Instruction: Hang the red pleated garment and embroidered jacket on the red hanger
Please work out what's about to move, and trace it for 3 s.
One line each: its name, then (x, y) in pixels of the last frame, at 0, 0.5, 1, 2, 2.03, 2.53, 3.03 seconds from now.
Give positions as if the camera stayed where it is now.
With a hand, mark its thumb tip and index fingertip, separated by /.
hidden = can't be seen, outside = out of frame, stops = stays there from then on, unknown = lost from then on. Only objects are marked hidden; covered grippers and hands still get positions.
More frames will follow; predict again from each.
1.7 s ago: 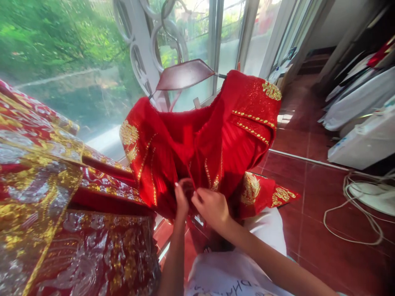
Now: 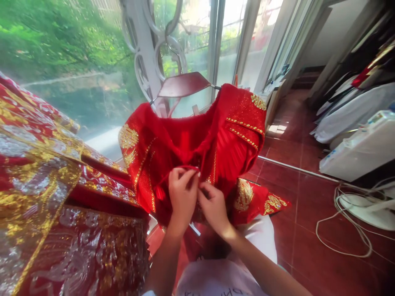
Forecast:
left hand: (195, 175)/(195, 175) (192, 173)/(190, 175) (181, 180)/(178, 180) (196, 198)/(194, 198) (196, 198)/(195, 198) (200, 178)/(201, 186) (124, 141)/(128, 149)
right hand: (195, 187)/(194, 195) (193, 188)/(195, 196) (193, 187)/(193, 195) (197, 187)/(201, 198) (198, 187)/(202, 197) (201, 183)/(197, 187) (232, 130)/(227, 134)

